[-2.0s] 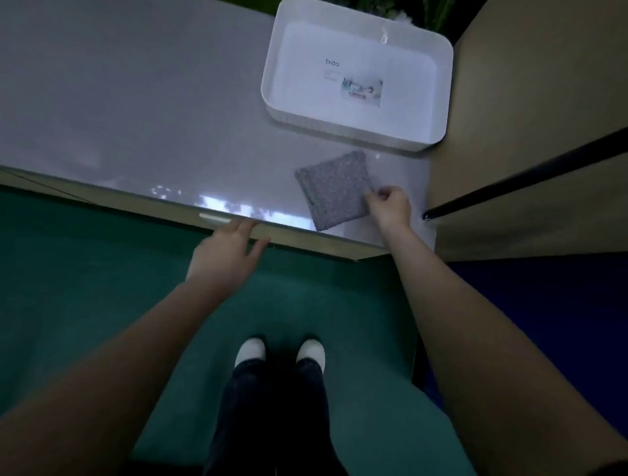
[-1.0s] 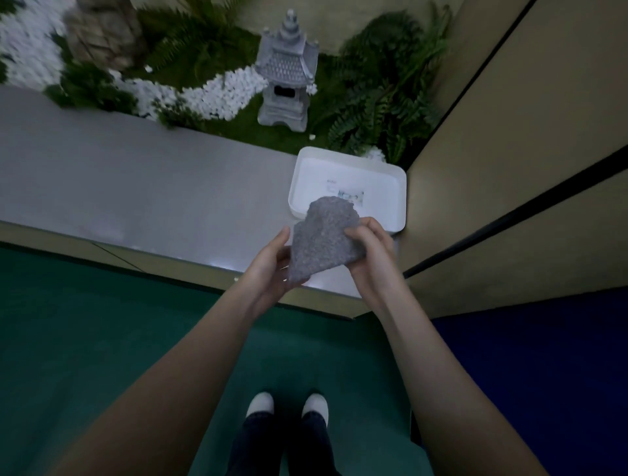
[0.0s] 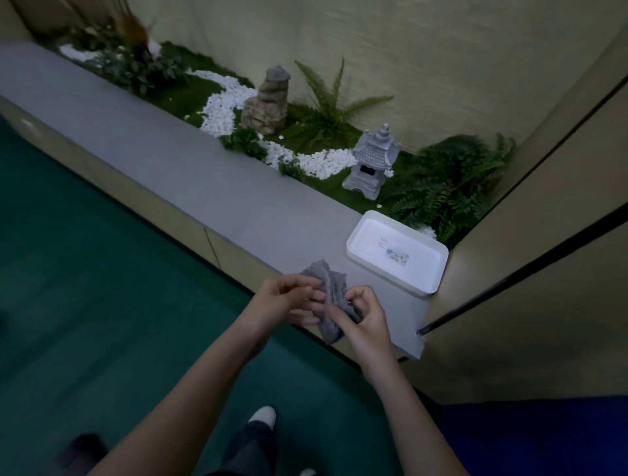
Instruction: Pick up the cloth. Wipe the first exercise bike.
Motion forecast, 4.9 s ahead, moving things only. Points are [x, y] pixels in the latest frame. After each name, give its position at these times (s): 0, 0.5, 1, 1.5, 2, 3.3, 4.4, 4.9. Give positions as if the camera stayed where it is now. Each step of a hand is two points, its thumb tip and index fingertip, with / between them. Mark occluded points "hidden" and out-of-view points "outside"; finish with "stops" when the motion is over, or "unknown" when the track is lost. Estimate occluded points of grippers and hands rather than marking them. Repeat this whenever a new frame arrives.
gray cloth: [332, 298] [277, 405] outside hidden hidden hidden hidden hidden
left hand: [311, 291]/[323, 290] [253, 388]/[263, 381] outside unknown
right hand: [326, 309]/[342, 302] [293, 408]/[296, 390] outside unknown

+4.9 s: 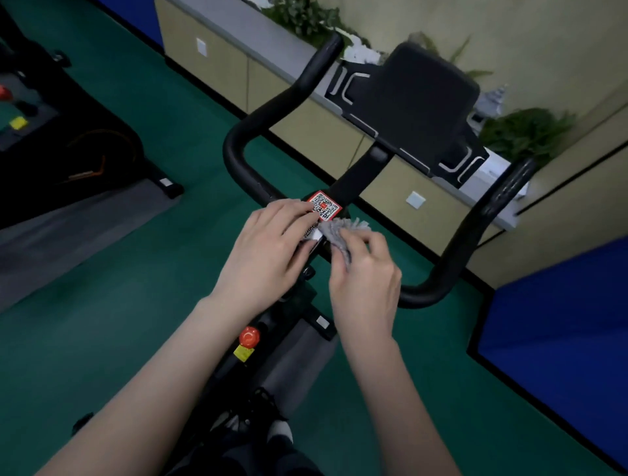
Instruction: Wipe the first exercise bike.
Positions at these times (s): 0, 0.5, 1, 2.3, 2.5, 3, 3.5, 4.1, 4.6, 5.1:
gray cloth: [339, 238] [347, 240] [350, 249] [344, 246] [353, 251] [386, 283] [370, 274] [323, 304] [327, 288] [349, 308]
left hand: [311, 239]/[311, 216] [313, 235]/[314, 212] [310, 235]/[312, 212] [309, 237]/[314, 214] [309, 238]/[316, 214] [334, 249]/[340, 226] [324, 237]/[337, 228] [328, 227]/[340, 230] [327, 228]/[340, 229] [341, 257]/[349, 237]
right hand: [334, 252]/[342, 231] [341, 245]/[351, 232] [362, 239]/[367, 215] [347, 234]/[347, 226] [360, 248]/[364, 233] [385, 282]/[399, 270] [366, 279]/[376, 265] [324, 300]/[349, 290] [330, 284]/[344, 270] [352, 300]/[368, 288]

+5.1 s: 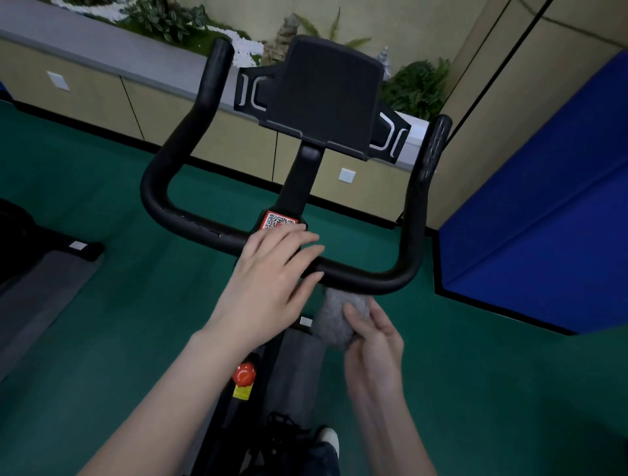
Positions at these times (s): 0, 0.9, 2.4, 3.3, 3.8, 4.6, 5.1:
gray cloth: [341, 314] [408, 312] [397, 259] [391, 251] [420, 273] [420, 284] [426, 274]
left hand: [316, 271]/[316, 248] [328, 277]/[318, 255] [326, 275]/[318, 253] [327, 275]/[317, 253] [332, 277]/[318, 253] [386, 277]/[371, 266] [405, 275]/[383, 259]
right hand: [341, 306]/[350, 288] [411, 309]/[426, 294] [379, 259]/[379, 255] [378, 252]/[375, 253] [413, 270]/[418, 257] [425, 273]/[423, 266] [426, 261]/[426, 254]

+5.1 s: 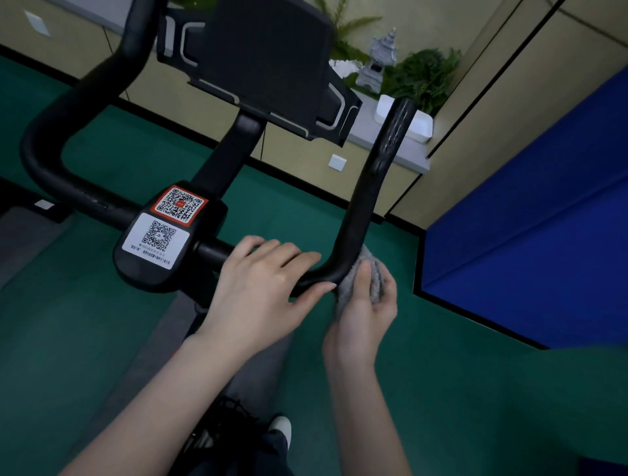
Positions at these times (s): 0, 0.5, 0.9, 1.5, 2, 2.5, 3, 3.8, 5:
gray cloth: [361, 280] [365, 220] [330, 232] [328, 216] [327, 218] [373, 245] [369, 260] [346, 279] [384, 194]
left hand: [328, 279]/[311, 258] [332, 280]/[321, 264] [338, 284]/[322, 269] [336, 282]/[321, 270] [333, 282]/[317, 272] [331, 277]/[317, 272] [335, 280]/[319, 270] [341, 278]/[321, 267] [370, 246]/[346, 227]
right hand: [364, 264]/[366, 257] [351, 221]/[349, 208] [321, 251]/[314, 246] [318, 236]/[312, 229] [325, 232]/[317, 229] [364, 241]/[370, 227] [371, 246]/[372, 238] [336, 275]/[326, 252] [378, 200]/[380, 177]

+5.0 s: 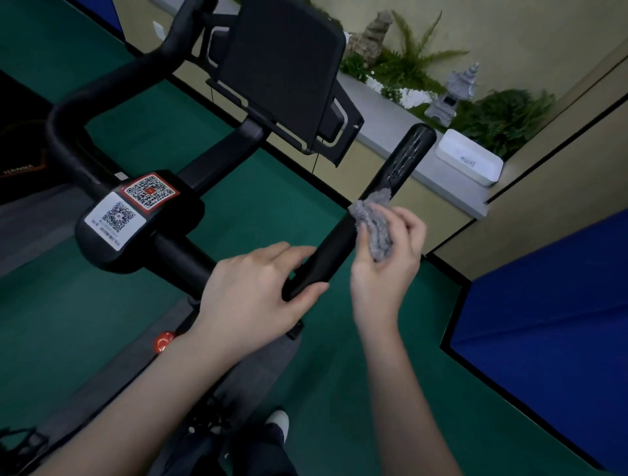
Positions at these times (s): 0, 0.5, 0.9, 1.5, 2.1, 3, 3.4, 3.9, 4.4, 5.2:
gray cloth: [373, 226] [345, 226] [327, 219] [348, 210] [380, 225] [394, 215] [403, 200] [427, 167] [409, 166] [370, 177]
left hand: [330, 279]/[319, 252] [325, 282]/[312, 254] [326, 282]/[311, 257] [327, 281]/[313, 258] [327, 282]/[318, 257] [363, 237]/[355, 202] [361, 238]/[356, 203] [363, 238]/[357, 204] stops
right hand: [366, 230]/[371, 207] [340, 230]/[333, 214] [321, 228]/[312, 221] [349, 214]/[336, 204] [372, 223]/[380, 210] [390, 209]/[401, 202] [395, 195]/[406, 187] [420, 163]/[430, 156] [396, 162]/[398, 147] [360, 183]/[355, 173]

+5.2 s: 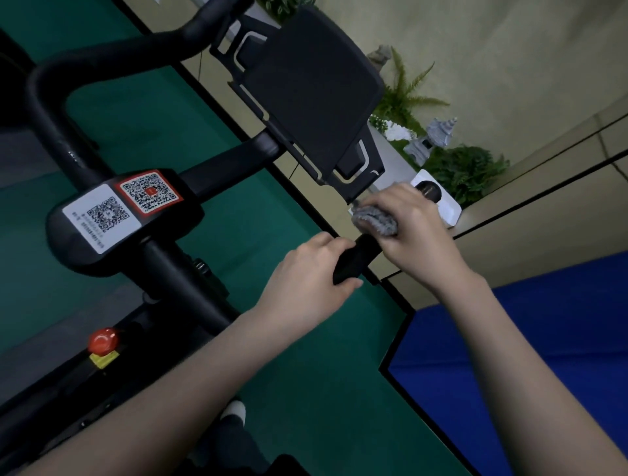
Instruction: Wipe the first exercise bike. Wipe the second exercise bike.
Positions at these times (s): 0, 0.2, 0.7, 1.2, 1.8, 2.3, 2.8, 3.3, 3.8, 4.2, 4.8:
gray cloth: [375, 219] [375, 221] [378, 205] [365, 214] [387, 232] [450, 180] [431, 225] [397, 249] [392, 287] [437, 347] outside
left hand: [363, 277]/[357, 240] [364, 277]/[357, 240] [363, 279]/[358, 242] [362, 279]/[355, 241] [363, 278]/[356, 240] [381, 257]/[366, 218] [381, 253]/[388, 207] [379, 252]/[383, 212] [365, 256]/[367, 227] [417, 305]/[418, 280] [485, 446]/[483, 418]
right hand: [364, 222]/[361, 212] [356, 221]/[360, 216] [364, 205]/[362, 199] [351, 227]/[348, 221] [375, 232]/[370, 220] [439, 167]/[438, 161] [443, 202]/[435, 197] [407, 226]/[405, 220] [393, 274]/[394, 272] [438, 335]/[438, 333] outside

